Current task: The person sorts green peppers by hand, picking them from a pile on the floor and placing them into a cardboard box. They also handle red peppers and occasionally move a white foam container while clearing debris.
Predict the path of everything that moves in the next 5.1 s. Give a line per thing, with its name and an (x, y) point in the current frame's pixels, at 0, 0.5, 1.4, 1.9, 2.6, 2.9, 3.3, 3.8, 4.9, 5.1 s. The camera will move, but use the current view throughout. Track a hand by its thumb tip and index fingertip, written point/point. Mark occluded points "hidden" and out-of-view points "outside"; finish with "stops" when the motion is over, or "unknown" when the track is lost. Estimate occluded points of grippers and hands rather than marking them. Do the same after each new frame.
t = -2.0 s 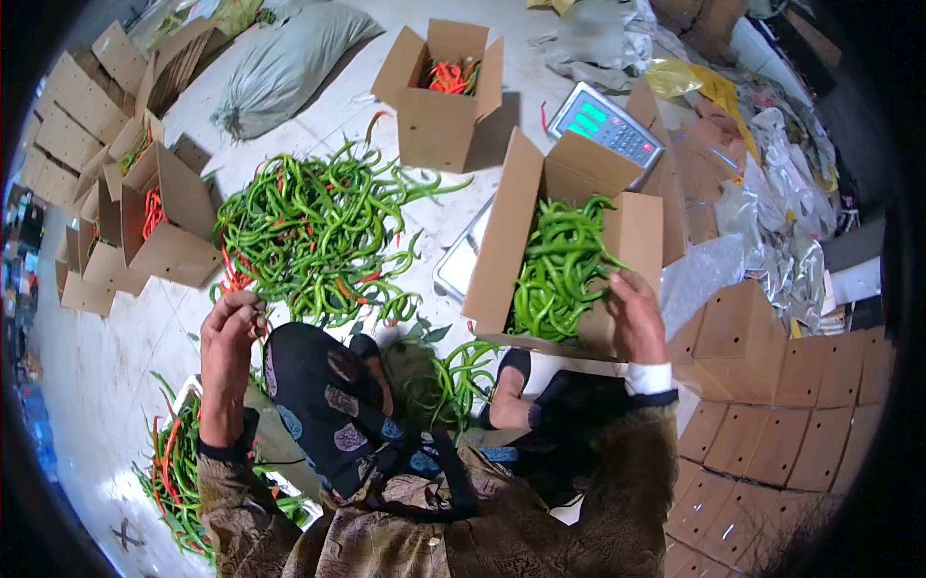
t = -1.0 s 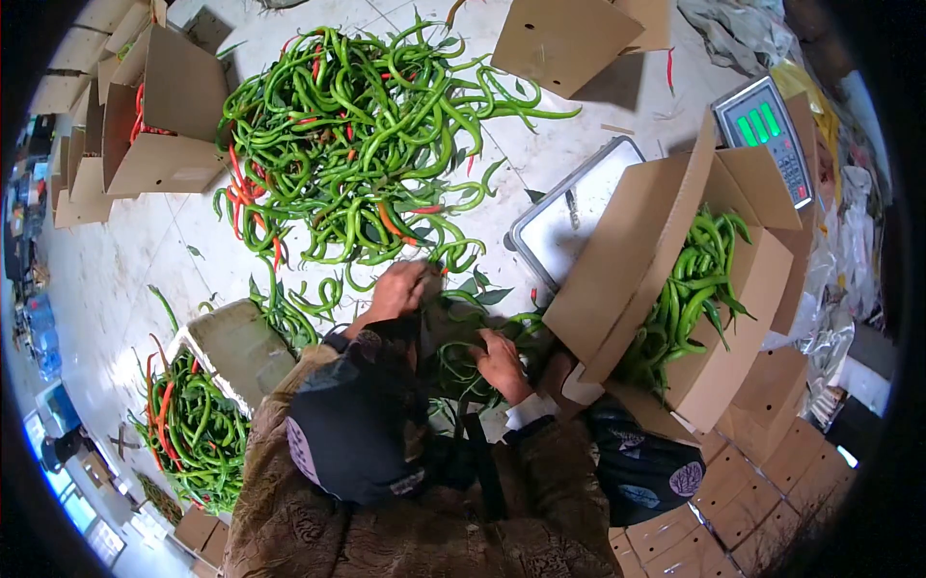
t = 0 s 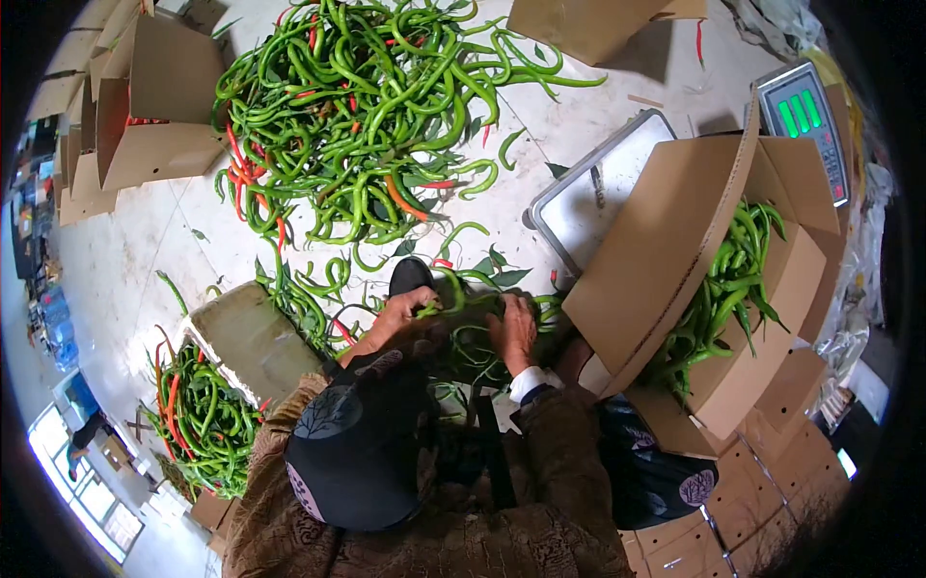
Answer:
bunch of green peppers: (450, 293) (525, 269) (475, 277) (493, 253) (498, 264) (499, 267) (474, 279) (525, 342) (622, 501) (612, 503)
left hand: (432, 314)/(432, 303) (446, 325)/(462, 306) (382, 262)/(378, 249) (336, 223)/(326, 188) (356, 244)/(360, 230) (374, 233)/(379, 212) (362, 244)/(360, 241) (293, 318)/(349, 263) (385, 528)/(378, 507) (404, 519)/(409, 502)
right hand: (490, 316)/(502, 299) (521, 290)/(515, 293) (484, 292)/(483, 275) (498, 275)/(495, 269) (500, 286)/(497, 282) (503, 290)/(498, 284) (464, 299)/(466, 276) (457, 385)/(505, 286) (604, 520)/(632, 484) (604, 522)/(613, 486)

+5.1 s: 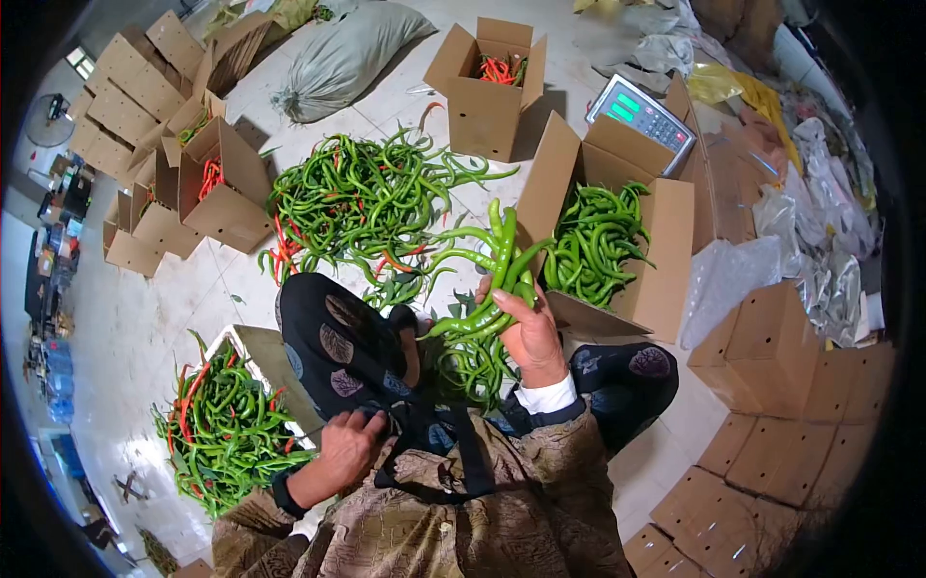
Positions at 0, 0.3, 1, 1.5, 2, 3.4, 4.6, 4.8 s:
bunch of green peppers: (496, 277) (502, 283) (429, 336) (426, 361) (380, 372) (462, 310) (490, 289) (483, 291)
left hand: (383, 443)/(387, 414) (385, 448)/(418, 426) (353, 474)/(347, 444) (359, 465)/(363, 445) (326, 494)/(307, 470) (460, 336)/(465, 318) (463, 355)/(460, 328) (450, 350)/(454, 333)
right hand: (499, 294)/(493, 270) (508, 300)/(494, 276) (431, 360)/(432, 327) (424, 391)/(424, 365) (383, 403)/(377, 367) (454, 341)/(462, 296) (488, 309)/(485, 276) (477, 318)/(479, 277)

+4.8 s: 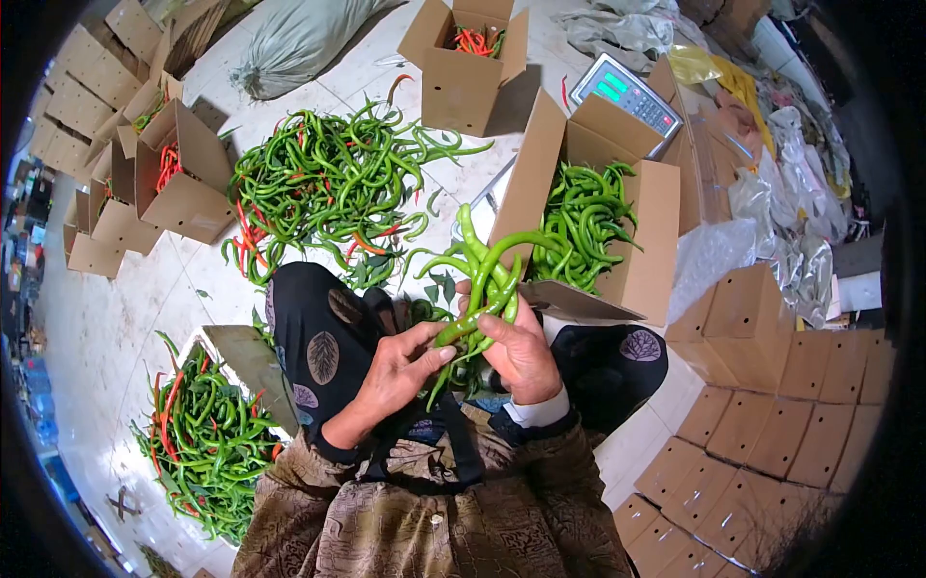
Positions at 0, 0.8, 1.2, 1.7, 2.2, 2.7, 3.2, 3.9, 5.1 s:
bunch of green peppers: (483, 286) (487, 256) (416, 277) (429, 293) (448, 315) (434, 321) (455, 268) (612, 169) hidden
curved green pepper: hidden hidden hidden hidden (477, 280) (600, 215) hidden hidden hidden
left hand: (451, 351)/(452, 331) (413, 286)/(444, 268) (412, 285)/(431, 263) (436, 319)/(442, 284) (462, 327)/(460, 285) (437, 316)/(445, 284) (460, 250)/(472, 222) (574, 153)/(565, 148) (373, 272)/(375, 266)
right hand: (483, 318)/(478, 270) (497, 303)/(511, 253) (446, 339)/(427, 296) (462, 363)/(435, 331) (493, 301)/(496, 270) (625, 240)/(629, 224) (490, 373)/(481, 351) (485, 355)/(488, 335) (403, 282)/(400, 287)

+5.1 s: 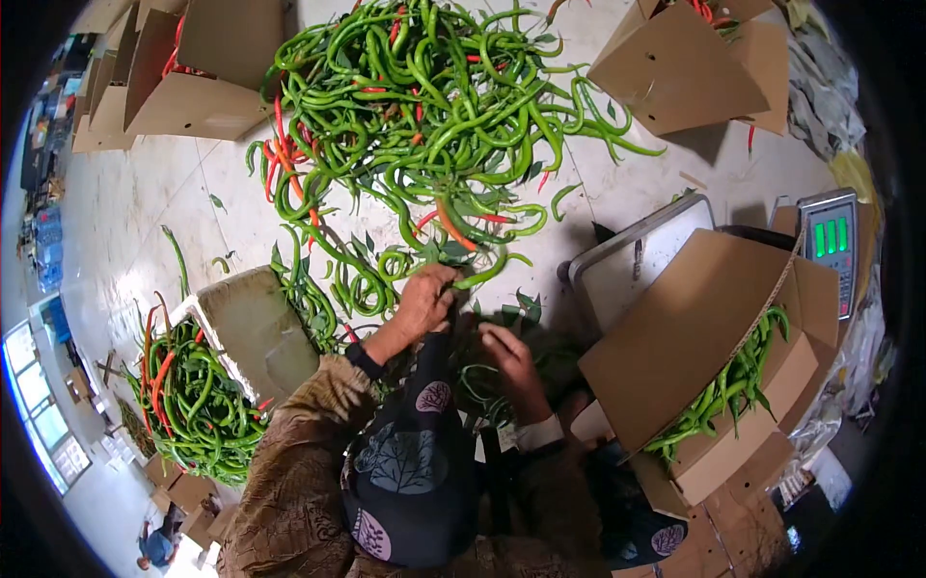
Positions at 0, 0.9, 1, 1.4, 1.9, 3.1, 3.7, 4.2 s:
curved orange-red pepper: (453, 231) (478, 291) (444, 277) (481, 266) (521, 287) outside (580, 110) (580, 110)
slender red pepper: (466, 215) (466, 215) (466, 215) (466, 215) (480, 209) (740, 10) hidden hidden
bunch of long curled green peppers: (492, 269) (557, 293) (562, 293) (512, 286) (537, 281) (557, 297) (488, 286) (491, 289)
left hand: (450, 292)/(455, 280) (465, 281)/(474, 261) (443, 272)/(452, 250) (480, 209)/(498, 207) (446, 229)/(449, 214) (620, 44)/(639, 30) (369, 269)/(367, 271) (337, 279)/(349, 279)
right hand: (488, 337)/(479, 330) (535, 315)/(534, 318) (540, 313)/(538, 314) (494, 304)/(485, 291) (530, 306)/(524, 293) (550, 322)/(544, 311) (462, 324)/(477, 310) (469, 324)/(469, 316)

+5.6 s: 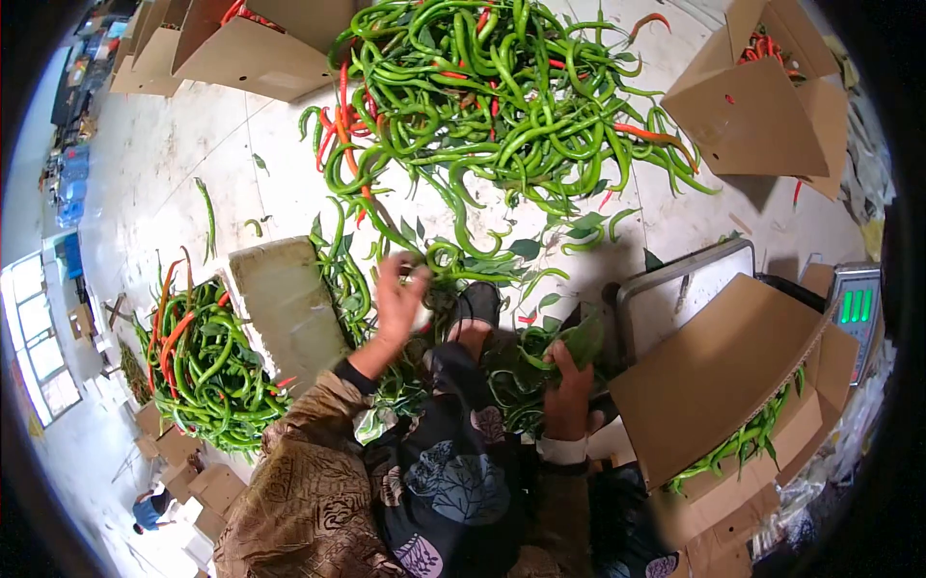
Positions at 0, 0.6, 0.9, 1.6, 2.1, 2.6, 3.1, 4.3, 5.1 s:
bunch of long curled green peppers: (573, 344) (564, 335) (572, 340) (570, 310) (593, 345) (587, 343) (582, 346) (657, 413) outside
small bunch of green peppers: hidden hidden hidden hidden hidden (398, 242) (443, 337) (367, 331) outside
left hand: (428, 280)/(415, 269) (387, 222)/(380, 217) (435, 251)/(449, 227) (529, 349)/(550, 318) (439, 306)/(439, 298) (388, 245)/(385, 232) (441, 330)/(442, 325) (358, 383)/(414, 294) outside
right hand: (548, 361)/(554, 337) (551, 356)/(548, 335) (555, 342)/(554, 336) (523, 338)/(534, 313) (570, 359)/(567, 351) (570, 359)/(571, 348) (558, 368)/(561, 354) (605, 442)/(627, 409) outside

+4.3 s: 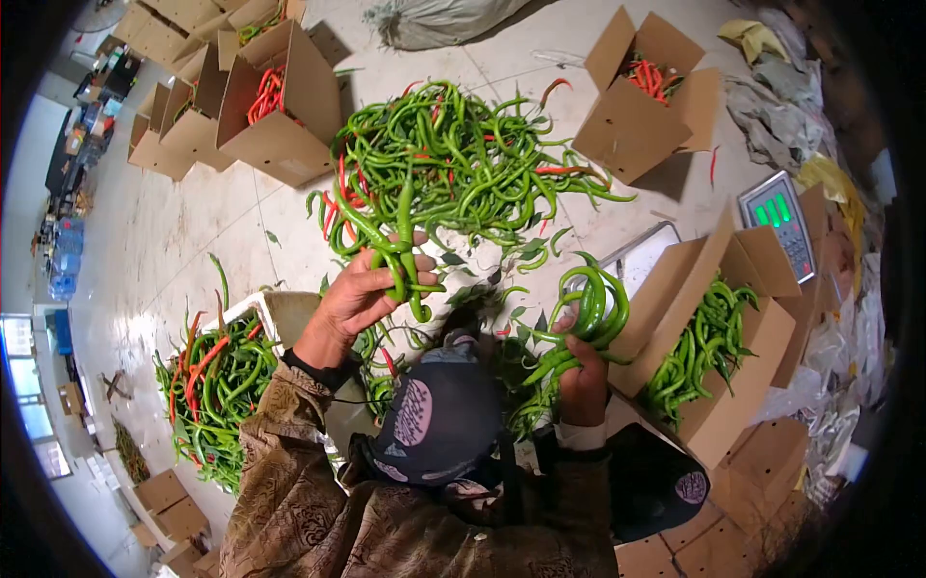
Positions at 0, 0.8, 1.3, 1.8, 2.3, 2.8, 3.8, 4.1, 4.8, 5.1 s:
bunch of long curled green peppers: (593, 311) (631, 390) (606, 370) (613, 367) (638, 391) (642, 399) (686, 325) (737, 347) (720, 370) (720, 370)
small bunch of green peppers: (396, 253) (560, 420) (607, 411) hidden hidden hidden hidden hidden hidden hidden
pair of green peppers: hidden (686, 473) (670, 458) (707, 483) (646, 538) hidden hidden hidden hidden hidden
left hand: (394, 272)/(418, 240) (569, 458)/(579, 409) (625, 457)/(627, 393) (658, 444)/(670, 393) (685, 457)/(686, 415) (680, 462)/(701, 431) (759, 395)/(750, 361) (776, 412)/(773, 371) (690, 387)/(705, 378) (674, 396)/(710, 385)
right hand: (565, 343)/(572, 316) (638, 471)/(650, 429) (658, 443)/(637, 399) (725, 470)/(708, 439) (655, 508)/(681, 471) (614, 485)/(637, 455) (627, 497)/(643, 478) (610, 552)/(617, 525) (649, 484)/(652, 457) (653, 488)/(660, 456)

